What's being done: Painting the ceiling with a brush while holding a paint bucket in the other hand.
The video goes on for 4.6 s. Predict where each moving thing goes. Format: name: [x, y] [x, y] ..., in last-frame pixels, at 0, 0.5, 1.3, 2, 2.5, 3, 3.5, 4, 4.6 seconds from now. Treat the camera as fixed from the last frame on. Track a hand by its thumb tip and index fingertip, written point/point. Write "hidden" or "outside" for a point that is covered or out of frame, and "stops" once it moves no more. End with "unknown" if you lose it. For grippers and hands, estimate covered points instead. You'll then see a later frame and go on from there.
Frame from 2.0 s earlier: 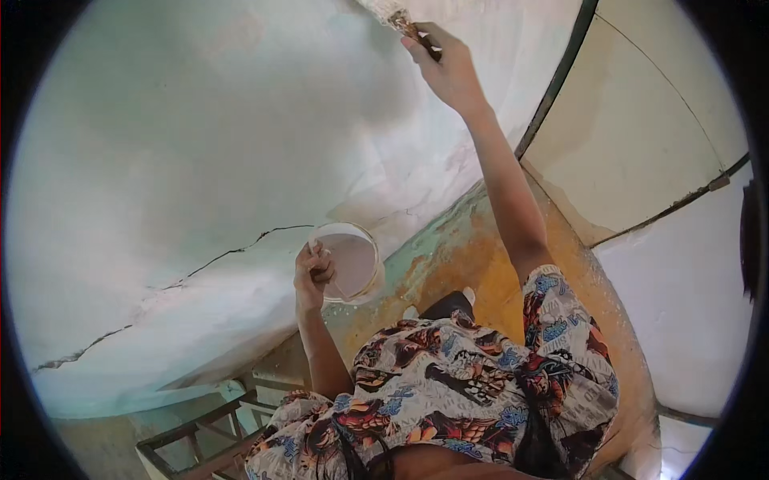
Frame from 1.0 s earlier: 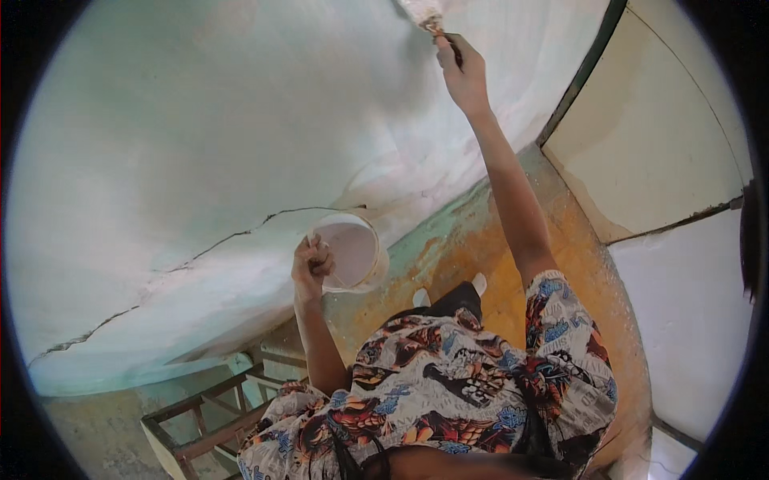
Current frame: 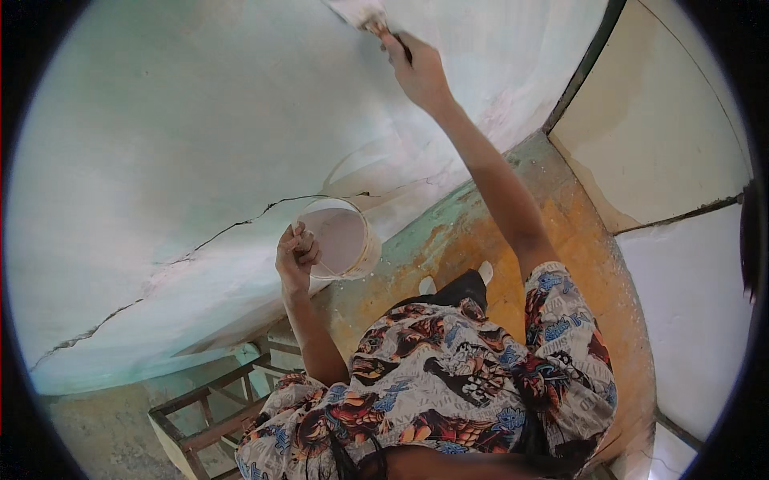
white paint bucket: [338, 239] [342, 239] [344, 251] [345, 249] [345, 255] [336, 255] [335, 249] [339, 242] [339, 240]
paintbrush with brown handle: [376, 24] [444, 181] [422, 169] [397, 204] [357, 234] [370, 224] [380, 202] [341, 140] [392, 224]
left hand: [293, 236]/[300, 235] [295, 239]/[301, 235] [304, 254]/[309, 250] [310, 248]/[324, 243] [314, 240]/[338, 230] [308, 237]/[331, 236] [306, 229]/[327, 230] [299, 221]/[320, 224] [294, 227]/[318, 224]
right hand: [391, 40]/[390, 47] [451, 187]/[455, 195] [429, 182]/[430, 185] [426, 199]/[427, 189] [349, 247]/[340, 246] [391, 217]/[382, 213] [427, 204]/[406, 194] [415, 147]/[382, 134] [419, 231]/[406, 216]

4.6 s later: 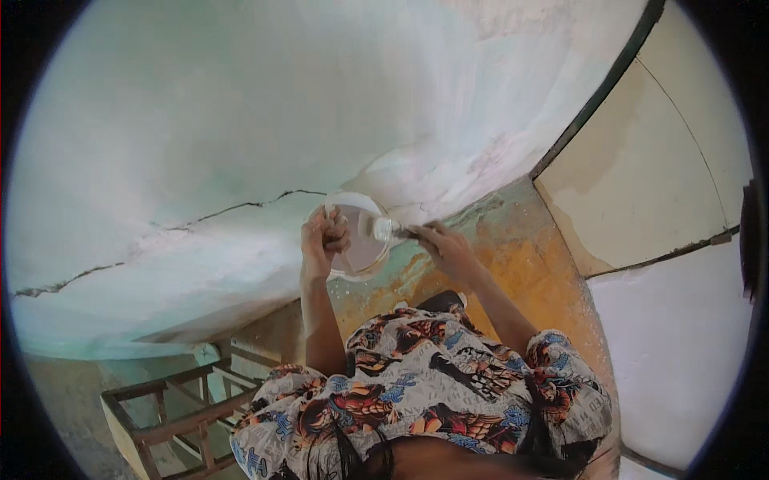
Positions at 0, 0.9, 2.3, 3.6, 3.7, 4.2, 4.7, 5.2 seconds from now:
white paint bucket: [354, 236] [349, 238] [344, 241] [340, 237] [341, 236] [334, 245] [335, 240] [346, 245]
paintbrush with brown handle: [400, 232] [409, 45] [416, 178] [447, 11] [420, 19] [419, 188] [424, 74] [427, 120]
left hand: [315, 215]/[335, 219] [307, 218]/[324, 221] [305, 226]/[318, 223] [302, 220]/[316, 223] [304, 217]/[317, 221] [297, 222]/[310, 226] [298, 222]/[311, 223] [304, 225]/[316, 226]
right hand: [424, 242]/[414, 226] [419, 88]/[423, 59] [421, 199]/[420, 181] outside [423, 39]/[413, 12] [424, 202]/[421, 185] [438, 102]/[427, 77] [427, 141]/[429, 121]

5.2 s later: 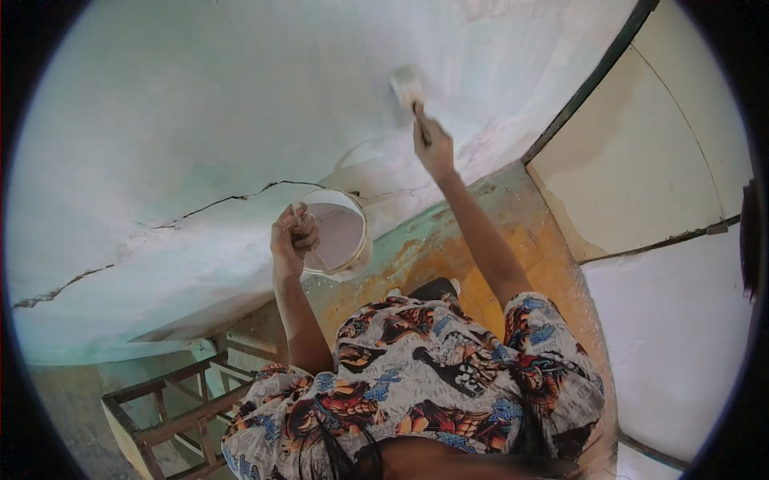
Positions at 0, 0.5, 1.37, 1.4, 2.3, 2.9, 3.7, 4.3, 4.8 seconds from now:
white paint bucket: [332, 235] [315, 236] [345, 228] [346, 228] [336, 230] [323, 237] [324, 226] [333, 227] [331, 225]
paintbrush with brown handle: [416, 106] [414, 148] [411, 174] [411, 179] [399, 76] [426, 196] [399, 202] [367, 210] [388, 184]
left hand: [289, 216]/[301, 216] [275, 222]/[287, 223] [298, 220]/[311, 218] [299, 220]/[311, 218] [295, 220]/[307, 217] [285, 224]/[293, 224] [299, 209]/[312, 205] [316, 209]/[325, 212] [317, 207]/[323, 207]
right hand: [416, 127]/[417, 106] [418, 171]/[418, 151] [414, 187]/[411, 173] [416, 195]/[412, 181] [401, 96]/[404, 79] [431, 206]/[433, 197] [344, 226]/[340, 223] [385, 204]/[381, 203] [420, 192]/[411, 180]

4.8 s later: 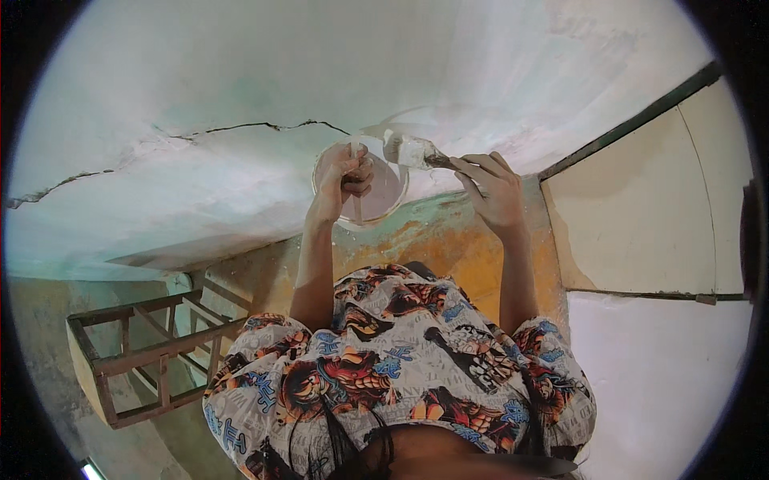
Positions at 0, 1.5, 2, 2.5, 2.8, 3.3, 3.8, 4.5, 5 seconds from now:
white paint bucket: [363, 182] [344, 206] [354, 196] [353, 191] stops
paintbrush with brown handle: [433, 157] [396, 206] [484, 23] outside [504, 7] [466, 102] [441, 163] [487, 97] [562, 20]
left hand: [355, 160]/[359, 163] [322, 184]/[324, 188] [332, 178]/[334, 181] [330, 173]/[332, 170] [329, 175]/[333, 173] [324, 175]/[329, 174] [323, 169]/[330, 170] [318, 171]/[325, 171] [318, 170]/[323, 172]
right hand: [463, 175]/[457, 160] [418, 228]/[411, 205] [489, 57]/[495, 36] [502, 20]/[515, 1] [499, 42]/[512, 20] [463, 127]/[469, 109] [442, 173]/[443, 165] [496, 106]/[495, 100] [555, 3]/outside

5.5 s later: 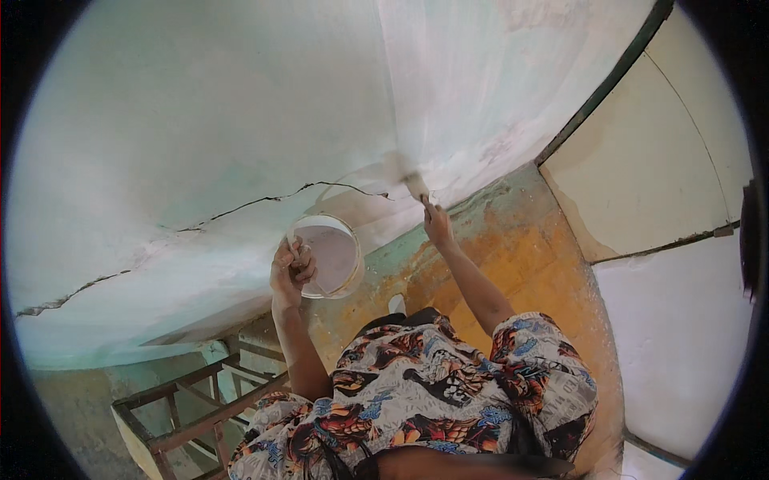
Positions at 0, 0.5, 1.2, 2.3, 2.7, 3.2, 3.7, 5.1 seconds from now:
paintbrush with brown handle: [422, 196] [418, 5] [413, 196] [426, 182] [417, 49] [413, 147] [422, 168] [376, 31]
left hand: [290, 253]/[297, 250] [291, 251]/[298, 248] [297, 253]/[304, 247] [305, 247]/[311, 245] [299, 243]/[307, 238] [295, 252]/[302, 249] [285, 257]/[292, 252] [280, 249]/[290, 246]
right hand: [426, 212]/[424, 196] [427, 32]/[426, 7] [417, 212]/[414, 197] [432, 198]/[428, 182] [416, 59]/[416, 40] [415, 165]/[413, 146] [431, 181]/[432, 171] [384, 5]/[376, 41]

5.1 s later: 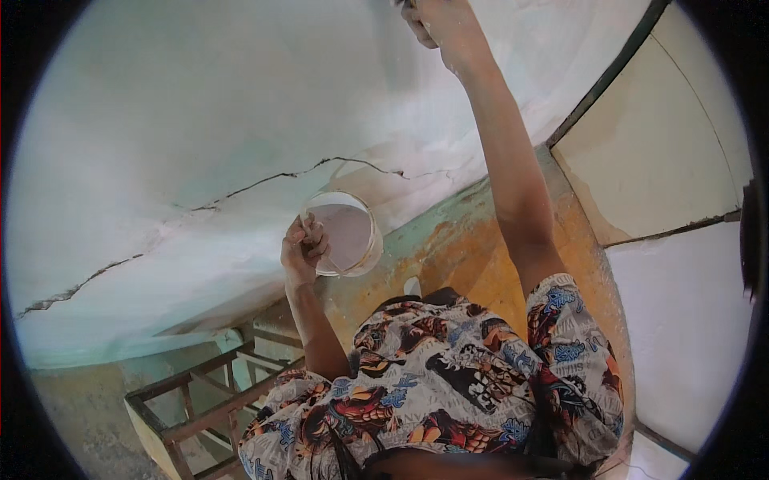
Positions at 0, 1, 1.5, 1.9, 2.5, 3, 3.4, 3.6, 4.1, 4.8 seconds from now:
white paint bucket: [342, 234] [341, 238] [343, 241] [335, 243] [339, 247] [328, 250] [344, 246] [343, 245] [339, 253] [348, 246]
paintbrush with brown handle: [404, 4] [427, 73] [436, 200] [463, 54] [433, 97] [448, 170] outside [396, 46] [415, 181] [399, 19]
left hand: [300, 227]/[310, 225] [304, 239]/[311, 234] [296, 243]/[305, 236] [296, 242]/[303, 235] [291, 252]/[299, 244] [286, 253]/[294, 245] [302, 238]/[311, 235] [301, 240]/[310, 237] [303, 248]/[308, 243] [309, 241]/[316, 236]
right hand: outside/[403, 14] [433, 81]/[432, 114] [434, 199]/[434, 217] [471, 70]/[456, 92] [438, 105]/[435, 127] [450, 175]/[447, 195] outside/[409, 35] [403, 59]/[403, 85] [418, 188]/[415, 196] outside/[389, 19]

